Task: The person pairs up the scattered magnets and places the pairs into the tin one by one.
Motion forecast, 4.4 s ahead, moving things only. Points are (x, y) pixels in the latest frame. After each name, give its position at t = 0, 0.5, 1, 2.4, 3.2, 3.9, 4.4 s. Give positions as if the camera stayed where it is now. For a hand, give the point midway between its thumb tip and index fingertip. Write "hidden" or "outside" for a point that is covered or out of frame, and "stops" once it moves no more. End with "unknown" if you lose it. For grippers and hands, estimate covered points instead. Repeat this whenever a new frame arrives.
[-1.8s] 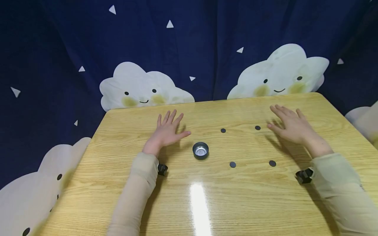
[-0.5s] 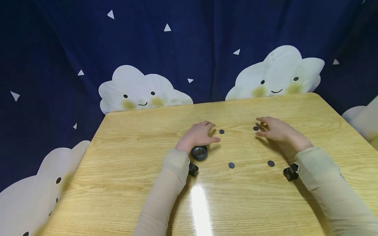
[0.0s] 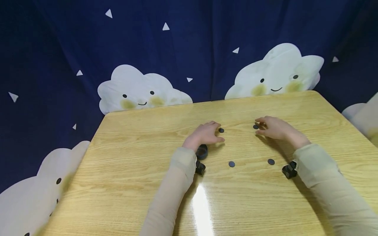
small dark round magnet: (221, 130) (221, 130) (222, 131) (230, 133) (233, 132) (234, 134) (235, 135)
small dark round magnet: (256, 127) (256, 127) (255, 127) (248, 131) (243, 132) (240, 133) (239, 134)
left hand: (224, 132) (225, 132) (223, 132) (230, 132) (234, 131) stops
right hand: (257, 126) (256, 127) (256, 128) (250, 131) (245, 132) (242, 134) (241, 134)

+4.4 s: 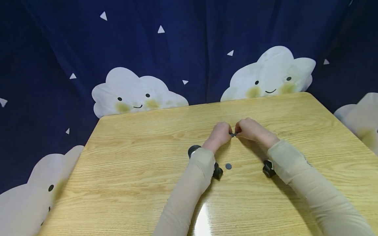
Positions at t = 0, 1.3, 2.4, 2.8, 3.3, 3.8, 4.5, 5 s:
left hand: (233, 134) (232, 133) (232, 134) (232, 134) (227, 136) (220, 137) (211, 141) (202, 145)

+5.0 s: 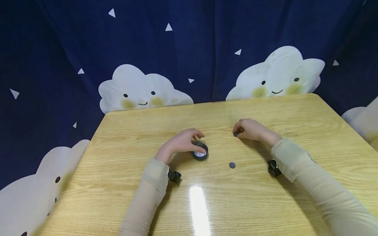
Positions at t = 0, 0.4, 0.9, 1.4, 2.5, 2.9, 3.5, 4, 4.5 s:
small dark round magnet: (235, 134) (235, 135) (235, 135) (235, 135) (235, 135) (234, 135) (228, 135) (222, 136) (215, 138)
left hand: (207, 144) (202, 149) (201, 152) stops
right hand: (237, 134) (237, 135) (236, 136) (237, 135) (237, 135) (236, 136) (230, 136) (224, 136) (218, 138)

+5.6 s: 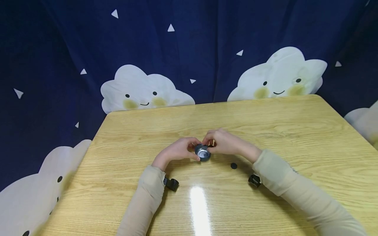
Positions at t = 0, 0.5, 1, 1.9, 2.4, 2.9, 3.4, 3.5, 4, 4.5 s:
left hand: (204, 152) (203, 153) (203, 152) (204, 152) (204, 151) (209, 150) (217, 153) (219, 153) (228, 157) (234, 161)
right hand: (206, 148) (203, 151) (202, 152) (205, 150) (211, 149) (218, 148) (230, 148) (232, 148) (244, 152) (252, 155)

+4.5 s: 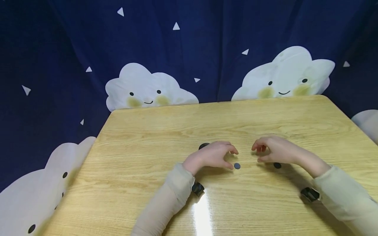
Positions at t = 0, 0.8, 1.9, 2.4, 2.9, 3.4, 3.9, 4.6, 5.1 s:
small dark round magnet: (278, 165) hidden (278, 166) (274, 165) (270, 165) (264, 164) (258, 163) (253, 164) (250, 162)
left hand: (237, 161) (243, 167) (240, 167) (239, 167) (238, 167) (239, 166) (240, 167) stops
right hand: (256, 156) (271, 163) (281, 167) (276, 166) (272, 165) (266, 165) (261, 164) (257, 164) (253, 164)

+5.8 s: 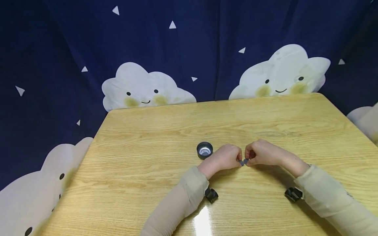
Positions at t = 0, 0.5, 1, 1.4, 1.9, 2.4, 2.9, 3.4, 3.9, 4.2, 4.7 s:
small dark round magnet: (242, 163) (241, 163) (240, 163) (240, 163) (240, 163) (241, 163) (241, 163) (240, 164) (239, 163) (237, 162) (231, 155)
small dark round magnet: (246, 161) (246, 161) (245, 161) (245, 161) hidden hidden hidden hidden hidden hidden (236, 153)
left hand: (242, 163) (241, 162) (234, 161) (232, 154) (220, 149) (212, 149) (207, 149) stops
right hand: (249, 162) (249, 162) (243, 163) (242, 164) (242, 164) (242, 164) (242, 164) (242, 164) (242, 164) (241, 162) (235, 154)

